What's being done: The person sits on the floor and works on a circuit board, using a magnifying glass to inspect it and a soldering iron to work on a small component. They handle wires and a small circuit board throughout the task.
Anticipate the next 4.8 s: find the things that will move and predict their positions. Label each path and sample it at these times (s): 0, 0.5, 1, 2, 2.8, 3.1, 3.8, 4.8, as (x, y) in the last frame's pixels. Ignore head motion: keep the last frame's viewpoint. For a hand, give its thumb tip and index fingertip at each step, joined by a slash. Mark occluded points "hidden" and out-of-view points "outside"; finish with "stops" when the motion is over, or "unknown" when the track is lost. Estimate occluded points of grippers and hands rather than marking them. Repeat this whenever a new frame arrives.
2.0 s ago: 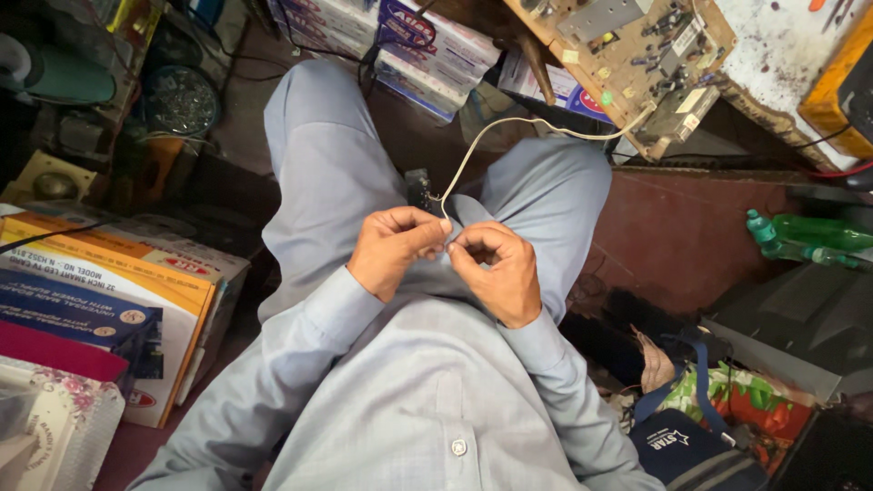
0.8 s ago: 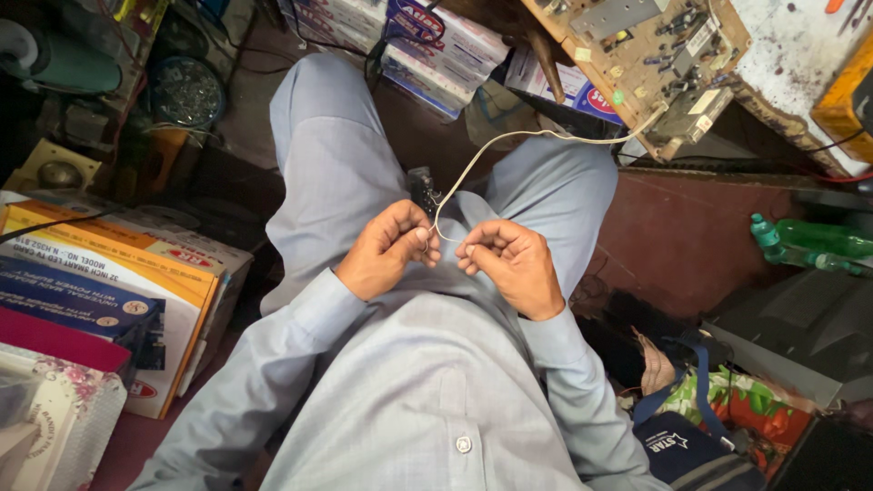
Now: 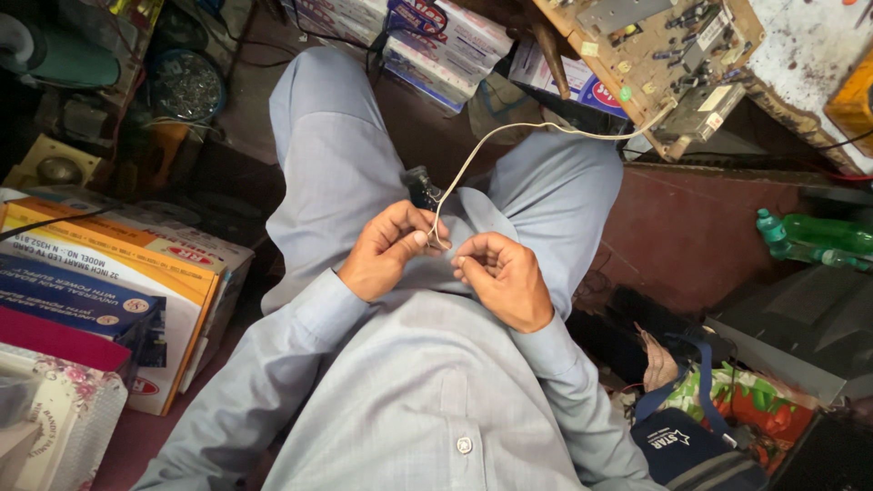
thin white wire: (502, 128) (510, 143) (507, 106) (505, 41) (507, 44) (506, 47) (516, 53) (488, 43)
small black connector board: (419, 185) (419, 185) (438, 185) (511, 159) (509, 149) (503, 146) hidden (483, 126)
yellow soldering iron: hidden hidden hidden hidden hidden hidden outside (641, 200)
left hand: (424, 234)/(426, 235) (434, 253)/(444, 243) (412, 215)/(421, 204) (465, 172)/(462, 171) (470, 162)/(468, 163) (465, 155)/(465, 161) (464, 152)/(464, 152) (465, 124)/(465, 126)
right hand: (462, 260)/(460, 255) (477, 253)/(470, 242) (440, 200)/(439, 180) (496, 184)/(486, 157) (497, 175)/(493, 163) (500, 171)/(499, 155) (414, 25)/outside (712, 262)/(645, 178)

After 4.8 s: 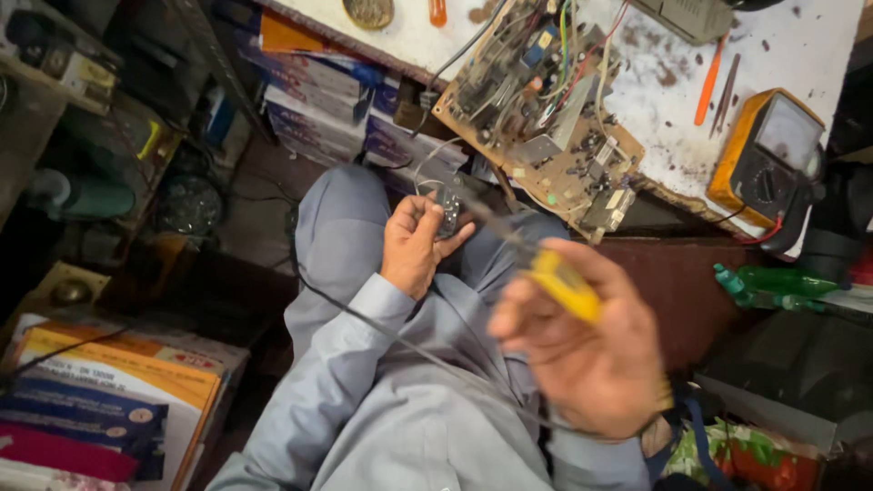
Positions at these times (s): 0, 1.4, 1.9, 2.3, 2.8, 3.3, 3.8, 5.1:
yellow soldering iron: (548, 269) (536, 315) (536, 315) (538, 313) (540, 315) (545, 316) (551, 322) outside
left hand: (437, 206)/(437, 207) (444, 220)/(442, 224) (447, 222)/(443, 224) (448, 220)/(445, 223) (450, 222)/(448, 224) (450, 221)/(447, 224) (448, 226)/(448, 225) (438, 228)/(439, 207)
right hand: (609, 309)/(559, 249) (535, 312)/(535, 298) (538, 313)/(538, 299) (539, 312)/(538, 300) (543, 312)/(540, 300) (552, 314)/(548, 302) (561, 325)/(559, 310) outside

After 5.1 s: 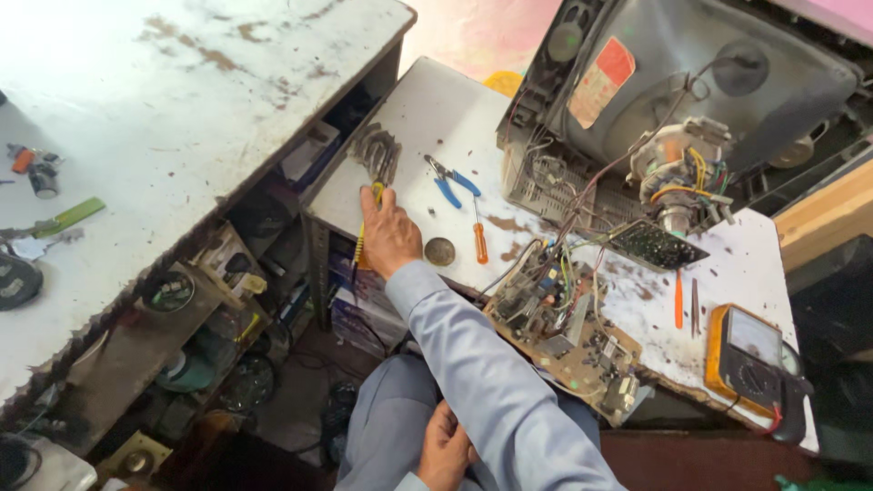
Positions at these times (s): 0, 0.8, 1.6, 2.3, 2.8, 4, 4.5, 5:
thin white wire: hidden (493, 351) (490, 357) (492, 356) (493, 357) (493, 354) (489, 359) (486, 370)
small black connector board: hidden (502, 417) (489, 425) (492, 427) (488, 428) (488, 433) stops
yellow soldering iron: (374, 202) (358, 267) hidden hidden hidden hidden hidden hidden
left hand: (471, 412)/(471, 394) (483, 419)/(490, 417) (463, 436)/(467, 425) (470, 457)/(479, 441) (466, 456)/(481, 442) (469, 453)/(472, 447) stops
right hand: (374, 220)/(367, 189) (525, 438)/(512, 422) (501, 432)/(501, 423) (502, 438)/(502, 421) (493, 450)/(500, 420) (487, 459)/(498, 426) stops

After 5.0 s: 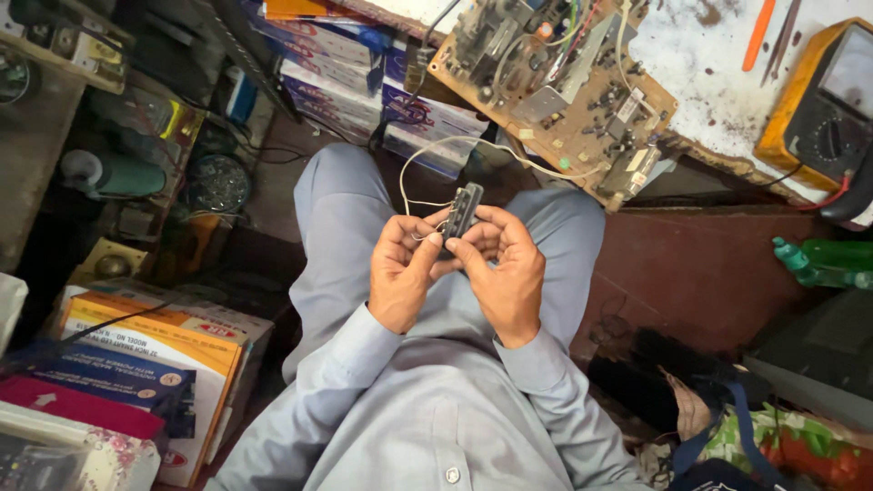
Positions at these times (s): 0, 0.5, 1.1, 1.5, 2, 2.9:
thin white wire: (453, 138) (448, 134) (448, 123) (443, 132) (449, 157) (445, 162)
right hand: (452, 242)/(474, 210) (463, 233)/(478, 212) (475, 229)/(474, 206) (467, 232)/(472, 215) (469, 227)/(471, 224) (467, 228)/(467, 226)

